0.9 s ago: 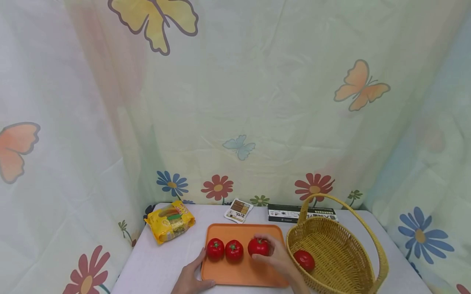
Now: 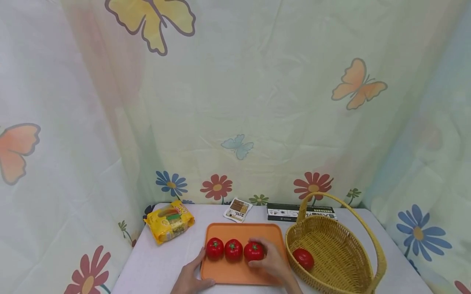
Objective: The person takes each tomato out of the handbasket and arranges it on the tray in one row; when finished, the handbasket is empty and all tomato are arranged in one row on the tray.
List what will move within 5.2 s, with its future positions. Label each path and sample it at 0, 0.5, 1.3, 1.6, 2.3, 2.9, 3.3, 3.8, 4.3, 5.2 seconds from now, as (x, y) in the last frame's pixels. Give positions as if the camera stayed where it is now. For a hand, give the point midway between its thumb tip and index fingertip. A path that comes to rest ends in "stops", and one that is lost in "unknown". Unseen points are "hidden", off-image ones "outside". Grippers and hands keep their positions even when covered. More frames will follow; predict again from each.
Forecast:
right hand: (259, 252) (257, 253) (258, 250) (258, 249) (267, 237) (281, 235) (294, 237) (304, 239) (307, 243) (309, 250)

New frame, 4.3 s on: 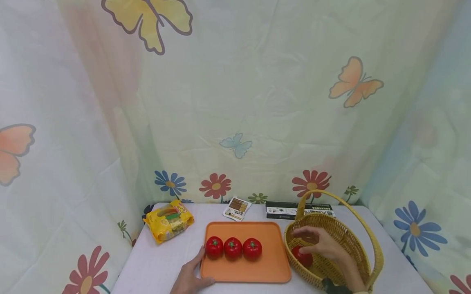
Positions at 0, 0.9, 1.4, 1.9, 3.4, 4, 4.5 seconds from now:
red tomato: (302, 256) (302, 256) (301, 256) (302, 256) (302, 250) (301, 244) (293, 239)
right hand: (306, 241) (308, 247) (307, 249) (308, 252) (310, 246) (310, 240) (302, 231)

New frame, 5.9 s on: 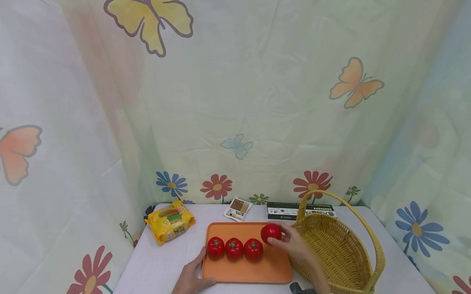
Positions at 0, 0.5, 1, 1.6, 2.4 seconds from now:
red tomato: (271, 234) (269, 236) (268, 235) (269, 239) (271, 247)
right hand: (278, 231) (276, 231) (274, 231) (277, 237) (280, 244)

